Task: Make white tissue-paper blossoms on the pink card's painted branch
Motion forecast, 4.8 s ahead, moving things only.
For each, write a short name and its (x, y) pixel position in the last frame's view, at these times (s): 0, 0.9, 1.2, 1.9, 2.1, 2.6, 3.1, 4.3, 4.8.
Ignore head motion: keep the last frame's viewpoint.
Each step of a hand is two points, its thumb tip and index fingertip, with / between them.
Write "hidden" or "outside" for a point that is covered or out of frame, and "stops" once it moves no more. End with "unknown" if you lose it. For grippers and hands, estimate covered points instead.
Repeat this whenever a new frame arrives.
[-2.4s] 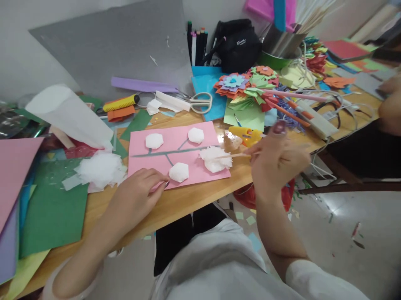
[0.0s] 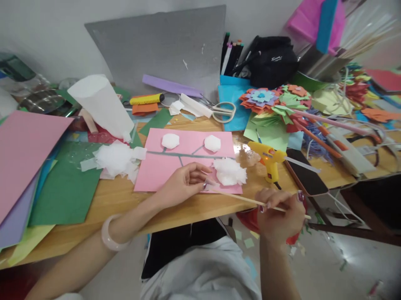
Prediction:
thin wooden stick: (260, 203) (260, 204) (260, 204) (282, 205) (284, 202) (278, 193) (288, 202) (273, 176) (286, 193)
small white tissue square: (210, 181) (210, 184) (210, 185) (212, 182) (215, 178) (230, 164) (232, 164) (230, 164) (226, 162)
left hand: (209, 189)/(208, 175) (209, 189)/(212, 177) (208, 192)/(212, 180) (209, 186)/(209, 178) (214, 182)/(210, 175) (226, 170)/(231, 157) (227, 169)/(234, 155) (222, 162)/(231, 155) (219, 158)/(228, 153)
right hand: (296, 192)/(270, 210) (303, 196)/(275, 213) (303, 194)/(273, 213) (328, 202)/(288, 212) (324, 198)/(282, 204) (320, 192)/(273, 191) (331, 202)/(284, 201) (305, 149)/(261, 176) unknown

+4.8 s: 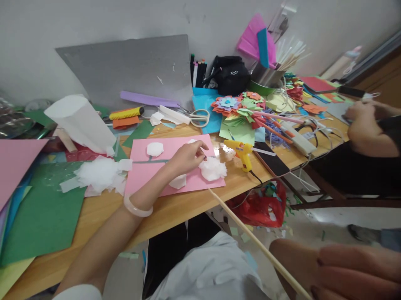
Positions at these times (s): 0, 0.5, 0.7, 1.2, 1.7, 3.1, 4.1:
thin wooden stick: (252, 175) (264, 186) (257, 181) (243, 174) (229, 162) (236, 171) (238, 171)
left hand: (201, 158)/(208, 153) (197, 161)/(207, 160) (194, 162)/(206, 160) (194, 162)/(204, 159) (192, 162)/(203, 160) (121, 172)/(121, 165) (115, 160)/(104, 144)

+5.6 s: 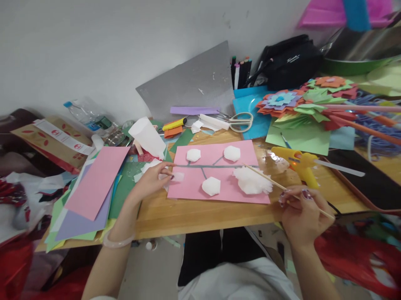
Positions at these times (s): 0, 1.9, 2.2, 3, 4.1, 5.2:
thin wooden stick: (288, 191) (281, 197) (275, 204) (271, 202) (274, 203) (273, 207)
small white tissue square: (177, 177) (217, 171) (224, 183) (222, 184) (224, 188) (224, 192)
left hand: (171, 177)/(176, 167) (215, 171)/(210, 165) (219, 185)/(220, 173) (220, 189)/(230, 179) (222, 190)/(229, 171) (222, 190)/(226, 173)
right hand: (300, 192)/(289, 195) (311, 199)/(284, 207) (312, 200)/(283, 212) (313, 200)/(284, 212) (318, 200)/(289, 215) (315, 201)/(288, 218)

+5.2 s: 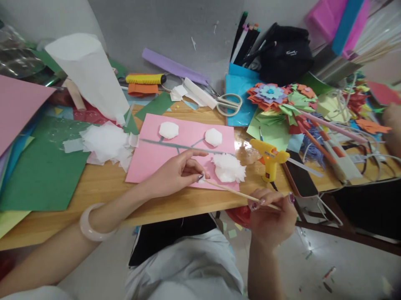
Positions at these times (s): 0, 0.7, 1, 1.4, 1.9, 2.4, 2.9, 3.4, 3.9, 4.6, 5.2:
thin wooden stick: (249, 197) (259, 203) (257, 204) (259, 205) (249, 202) (254, 201) (255, 202) (255, 203) (274, 205) (268, 195) (266, 194)
small white tissue square: (202, 179) (195, 194) (195, 194) (213, 183) (207, 186) (210, 185) (209, 185) (208, 187) (207, 177) (219, 164) (222, 161)
left hand: (203, 177)/(208, 158) (194, 186)/(195, 182) (193, 186)/(191, 188) (207, 181)/(213, 176) (201, 184)/(216, 178) (203, 189)/(216, 178) (203, 188)/(209, 188) (208, 187)/(207, 191) (207, 181)/(206, 181) (215, 168)/(218, 168) (215, 165)/(220, 167)
right hand: (290, 195)/(262, 209) (295, 203)/(268, 214) (290, 204)/(264, 213) (295, 201)/(266, 213) (289, 200)/(262, 213) (297, 197)/(267, 211) (297, 195)/(270, 210) (298, 195)/(271, 211) (311, 201)/(274, 210) (305, 203)/(267, 198) (303, 202)/(268, 198)

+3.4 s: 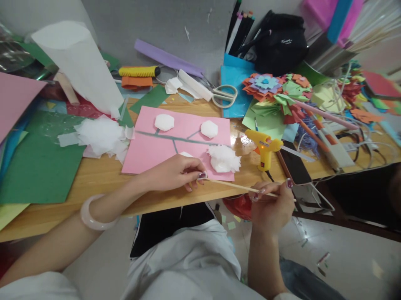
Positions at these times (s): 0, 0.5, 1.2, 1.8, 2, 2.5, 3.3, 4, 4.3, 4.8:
thin wooden stick: (249, 189) (267, 190) (261, 182) (260, 180) (259, 181) (263, 179) (240, 158) (222, 146) (281, 162) (267, 164)
small white tissue square: (204, 177) (203, 167) (215, 154) (217, 151) (216, 151) (216, 153) (216, 153) (214, 153) hidden hidden
left hand: (203, 176)/(203, 181) (203, 170)/(202, 171) (210, 158)/(213, 158) (210, 155)/(215, 157) (208, 156)/(213, 157) (208, 156)/(214, 157) (206, 156)/(215, 157) (200, 158)/(213, 157) (200, 157)/(213, 155) (192, 140)/(198, 137)
right hand: (289, 179)/(264, 196) (301, 184)/(267, 195) (295, 187)/(261, 185) (294, 186)/(261, 185) (298, 188)/(263, 186) (294, 169)/(255, 182) (243, 138)/(235, 159) (220, 118)/(223, 146) (344, 143)/(273, 157) (252, 167)/(263, 175)

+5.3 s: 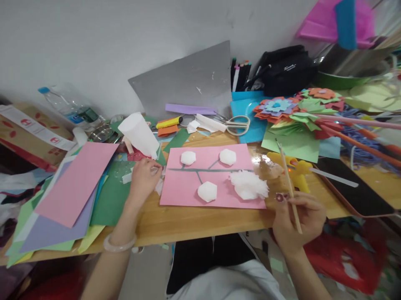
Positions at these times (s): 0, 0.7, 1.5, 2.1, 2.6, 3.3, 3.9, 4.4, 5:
thin wooden stick: (289, 187) (292, 224) (268, 213) (268, 217) (268, 219) (268, 216) (274, 214) (274, 218) (273, 218)
small white tissue square: hidden (223, 179) (219, 186) (221, 186) (222, 187) (223, 189) stops
left hand: (160, 168)/(160, 169) (223, 184)/(220, 171) (221, 190)/(220, 175) (220, 188)/(222, 177) (220, 186)/(223, 179) (224, 186)/(222, 188) (224, 191)/(225, 188) (226, 196)/(226, 188) (225, 194)/(228, 186)
right hand: (273, 196)/(289, 203) (308, 211)/(280, 221) (286, 205)/(266, 218) (283, 206)/(262, 219) (283, 208)/(262, 222) (287, 207)/(265, 220) (298, 206)/(275, 219) (292, 206)/(271, 221) (291, 208)/(269, 222)

